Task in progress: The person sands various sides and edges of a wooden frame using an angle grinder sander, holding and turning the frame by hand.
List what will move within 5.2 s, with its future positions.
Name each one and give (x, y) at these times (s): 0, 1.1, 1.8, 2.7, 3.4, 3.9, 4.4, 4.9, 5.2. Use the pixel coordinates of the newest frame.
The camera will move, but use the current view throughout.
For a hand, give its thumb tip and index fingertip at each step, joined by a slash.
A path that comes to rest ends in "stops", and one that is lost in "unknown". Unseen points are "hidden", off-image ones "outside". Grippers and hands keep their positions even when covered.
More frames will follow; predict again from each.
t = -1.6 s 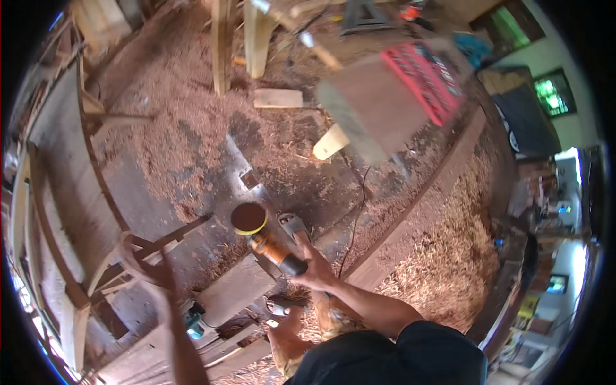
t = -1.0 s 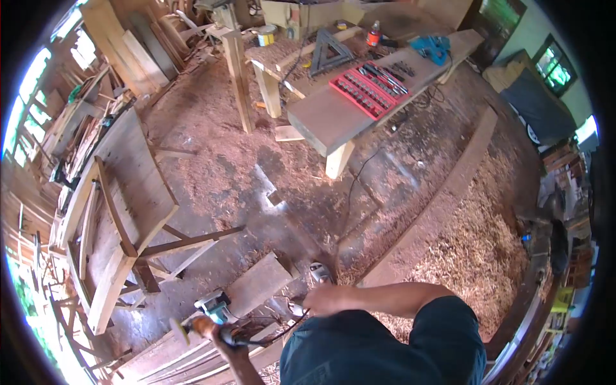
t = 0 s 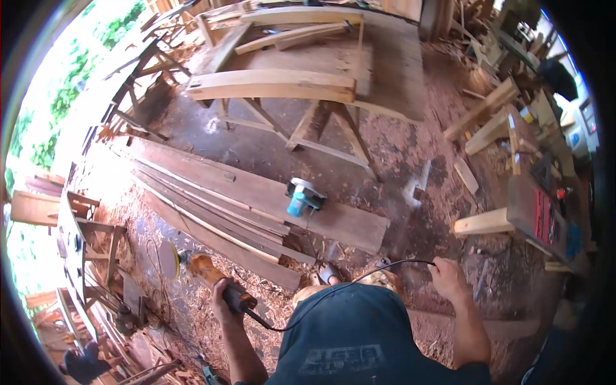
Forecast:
orange angle grinder sander: (210, 274) (258, 137) (235, 74) (220, 66) (193, 73) (185, 76) (191, 71) (215, 69) (194, 72)
rectangular wooden frame with curved rail: (284, 56) (284, 56) (284, 56) (284, 56) (282, 67) stops
left hand: (222, 280)/(228, 277) (257, 162)/(270, 157) (200, 117)/(216, 105) (188, 84)/(197, 89) (190, 94)/(197, 97) (191, 98)/(200, 101) (189, 97)/(199, 104) (185, 101)/(191, 108) (179, 91)/(184, 96)
right hand: (431, 266)/(435, 267) (255, 121)/(254, 133) (229, 72)/(240, 75) (213, 72)/(229, 61) (187, 78)/(202, 66) (180, 82)/(193, 68) (186, 77)/(199, 63) (207, 74)/(219, 68) (189, 79)/(204, 65)

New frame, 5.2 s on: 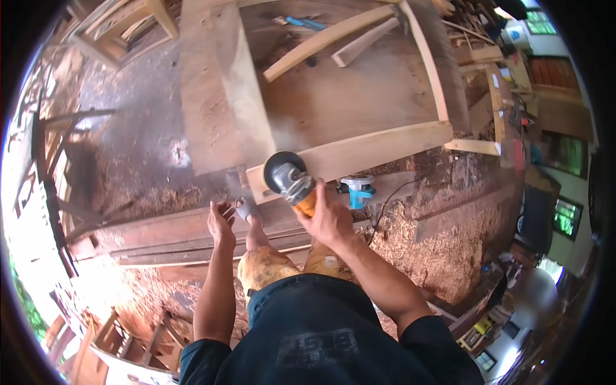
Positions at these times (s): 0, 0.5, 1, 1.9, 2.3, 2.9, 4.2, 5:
orange angle grinder sander: (300, 192) (449, 153) (459, 146) (420, 150) (321, 180) (298, 197) (445, 150) (469, 179)
rectangular wooden frame with curved rail: (337, 82) (345, 74) (357, 68) (344, 72) (328, 78) (328, 78) (337, 72) (332, 66)
left hand: (212, 201)/(225, 201) (262, 161)/(246, 165) (259, 158)/(246, 166) (242, 167)/(244, 169) (212, 214)/(228, 212) (201, 216)/(218, 217) (269, 157)/(238, 166) (333, 176)/(320, 162)
right hand: (301, 209)/(321, 176) (439, 156)/(454, 152) (453, 152)/(465, 149) (413, 161)/(432, 147) (318, 196)/(338, 165) (292, 214)/(313, 182) (441, 159)/(454, 153) (468, 176)/(473, 175)

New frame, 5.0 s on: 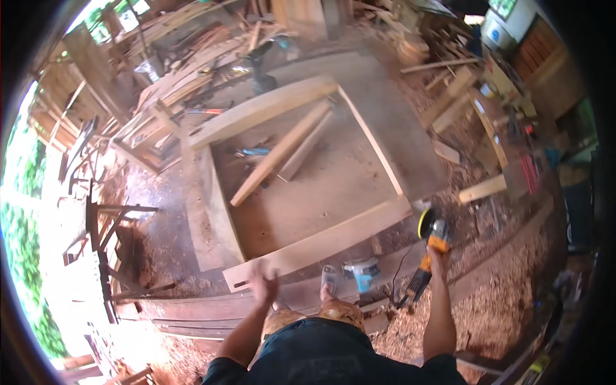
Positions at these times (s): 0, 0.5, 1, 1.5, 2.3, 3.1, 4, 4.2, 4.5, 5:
orange angle grinder sander: (434, 246) (416, 270) (437, 211) (383, 180) (438, 210) (282, 147) (217, 131) (204, 138) (208, 134) (194, 143)
rectangular wooden frame with curved rail: (298, 178) (298, 178) (298, 178) (298, 178) (306, 190) (301, 198) (293, 189) stops
left hand: (275, 273)/(263, 264) (388, 319)/(398, 290) (305, 252)/(301, 239) (303, 209)/(300, 194) (332, 278)/(340, 246) (219, 204)/(208, 200) (214, 198)/(202, 197) stops
right hand: (429, 245)/(441, 239) (421, 257)/(422, 255) (429, 227)/(447, 197) (375, 189)/(394, 170) (430, 224)/(449, 191) (276, 158)/(287, 136) (214, 139)/(223, 122) (203, 145)/(210, 128) (205, 142)/(212, 125) (195, 149)/(199, 131)

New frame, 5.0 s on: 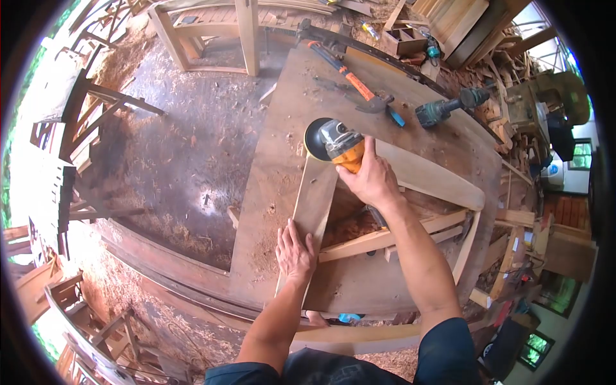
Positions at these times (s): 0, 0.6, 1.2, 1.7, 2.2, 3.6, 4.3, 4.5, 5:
orange angle grinder sander: (346, 152) (393, 158) (403, 166) (404, 171) (392, 162) (494, 213) (420, 175) (380, 163) (350, 144)
right hand: (344, 166)/(368, 140) (381, 168)/(404, 151) (390, 174)/(412, 161) (398, 183)/(419, 170) (388, 176)/(409, 165) (489, 213)/(501, 213) (414, 187)/(434, 173) (374, 178)/(397, 157) (345, 162)/(371, 137)

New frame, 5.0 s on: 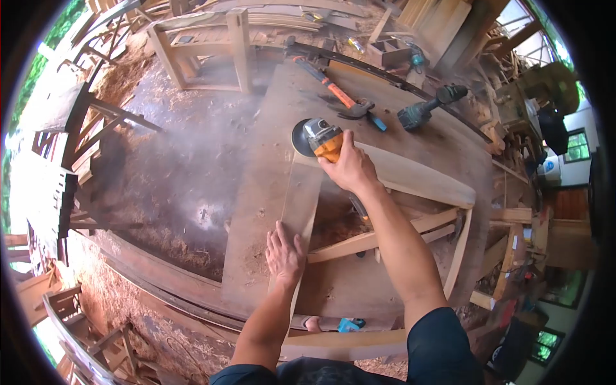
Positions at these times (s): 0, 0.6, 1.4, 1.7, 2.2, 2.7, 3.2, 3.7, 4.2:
orange angle grinder sander: (327, 144) (425, 180) (461, 201) (461, 194) (492, 269) (468, 348) (454, 367) (446, 368) (459, 323)
rectangular wooden frame with curved rail: (372, 250) (374, 255) (370, 238) (362, 239) (364, 245) (408, 276) (402, 286) (402, 286) (393, 283)
left hand: (298, 238)/(276, 223) (300, 236)/(278, 222) (305, 237)/(284, 224) (300, 238)/(282, 224) (304, 241)/(291, 225) (417, 358)/(422, 344) outside outside/(430, 371) (363, 366)/(375, 349)
right hand: (324, 160)/(347, 137) (417, 187)/(435, 177) (459, 209)/(472, 201) (457, 203)/(470, 195) (490, 268)/(495, 269) (465, 349)/(472, 344) (454, 363)/(452, 360) (444, 366)/(439, 364) (454, 325)/(456, 321)

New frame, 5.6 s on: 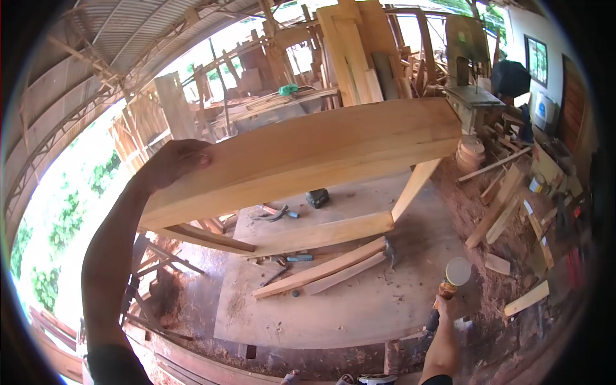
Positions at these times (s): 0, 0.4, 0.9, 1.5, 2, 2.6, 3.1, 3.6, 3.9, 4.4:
orange angle grinder sander: (447, 292) (446, 292) (448, 284) (447, 286) (438, 291) (433, 299) (433, 299) (433, 299) (433, 299) hidden
rectangular wooden frame with curved rail: (303, 178) (297, 181) (285, 178) (284, 166) (295, 181) (257, 227) (260, 267) (209, 236) (163, 248) (156, 331)
left hand: (209, 161)/(210, 148) (206, 184)/(210, 146) (218, 137)/(210, 128) (214, 107)/(213, 112) (213, 106)/(214, 123) (176, 236)/(163, 200) (196, 284)/(186, 271) (123, 254)/(105, 247) (79, 266)/(67, 264) (74, 305)/(67, 297)
right hand: (438, 297)/(446, 297) (437, 296)/(451, 294) (436, 299)/(452, 291) (433, 302)/(452, 295) (425, 311)/(445, 303) (275, 232)/(236, 158) (278, 303)/(240, 243) (189, 298)/(150, 229) (100, 290)/(66, 228) (83, 351)/(66, 297)

